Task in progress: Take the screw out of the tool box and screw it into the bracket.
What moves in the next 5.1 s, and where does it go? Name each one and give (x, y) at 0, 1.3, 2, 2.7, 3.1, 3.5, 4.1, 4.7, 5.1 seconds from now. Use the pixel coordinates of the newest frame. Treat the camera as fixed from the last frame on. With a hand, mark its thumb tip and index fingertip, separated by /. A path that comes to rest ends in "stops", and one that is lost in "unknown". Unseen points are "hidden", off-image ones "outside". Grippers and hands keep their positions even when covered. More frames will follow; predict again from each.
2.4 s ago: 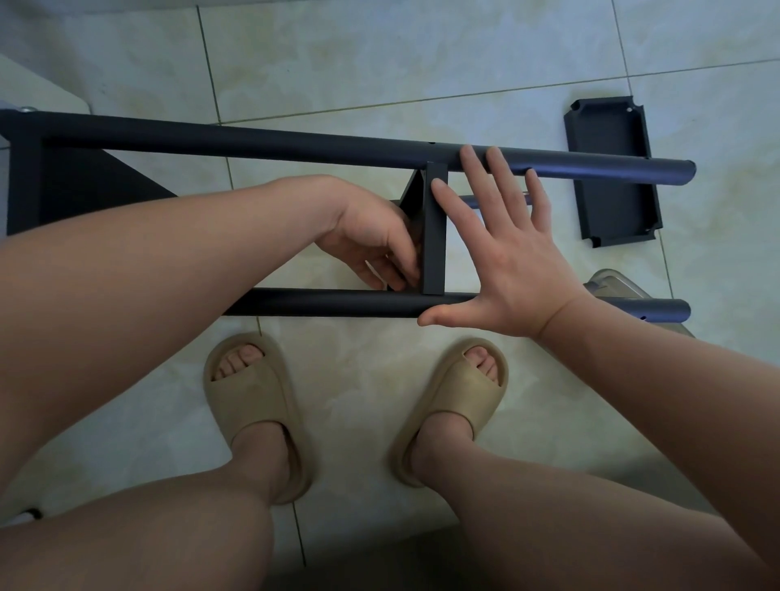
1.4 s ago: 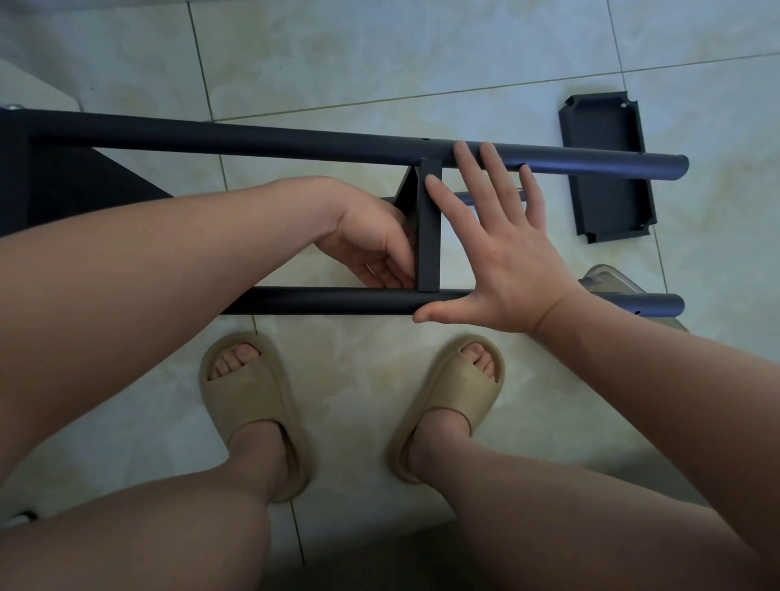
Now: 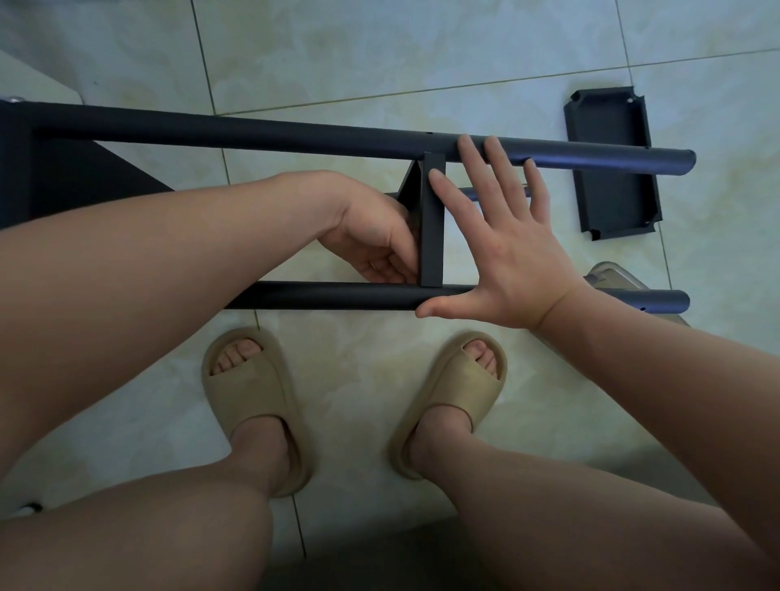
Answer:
black metal shelf rack: (430, 221) (430, 220) (430, 219) (417, 251) (418, 274) (403, 285) (357, 173) (349, 170) (349, 170)
left hand: (415, 282)/(428, 287) (414, 282)/(429, 293) (413, 278)/(432, 282) (378, 268)/(349, 307) (318, 282)/(327, 249) (288, 235)/(299, 226) (232, 56)/(244, 48) (283, 151)/(275, 119) (346, 240)/(326, 221)
right hand: (410, 300)/(441, 169) (409, 299)/(440, 168) (411, 300)/(439, 172) (422, 310)/(444, 167) (459, 323)/(490, 219) (430, 259)/(464, 159) (346, 58)/(360, 7) (361, 143)/(373, 82) (399, 279)/(393, 221)

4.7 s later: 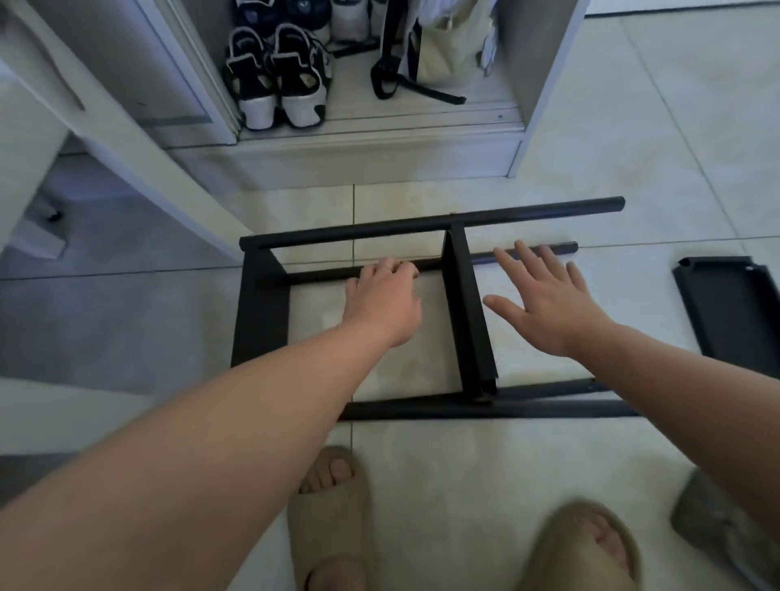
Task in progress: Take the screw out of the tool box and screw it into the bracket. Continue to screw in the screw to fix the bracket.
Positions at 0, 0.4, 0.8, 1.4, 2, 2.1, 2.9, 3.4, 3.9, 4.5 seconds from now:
black metal shelf rack: (468, 312) (468, 312) (466, 306) (464, 301) (459, 294) (457, 294) (462, 312) stops
left hand: (417, 294)/(414, 269) (465, 376)/(443, 355) (493, 342)/(482, 360) (488, 346)/(476, 360) (480, 348)/(467, 364) (478, 346)/(461, 363) (632, 415)/(615, 369) (738, 532)/(695, 482) (736, 521)/(729, 521) (739, 503)/(710, 516)
right hand: (490, 294)/(500, 247) (517, 425)/(510, 363) (499, 424)/(500, 396) (504, 398)/(512, 386) (499, 385)/(507, 378) (496, 386)/(505, 380) (702, 516)/(701, 436) outside/(773, 554) (714, 512)/(698, 483) outside/(778, 529)

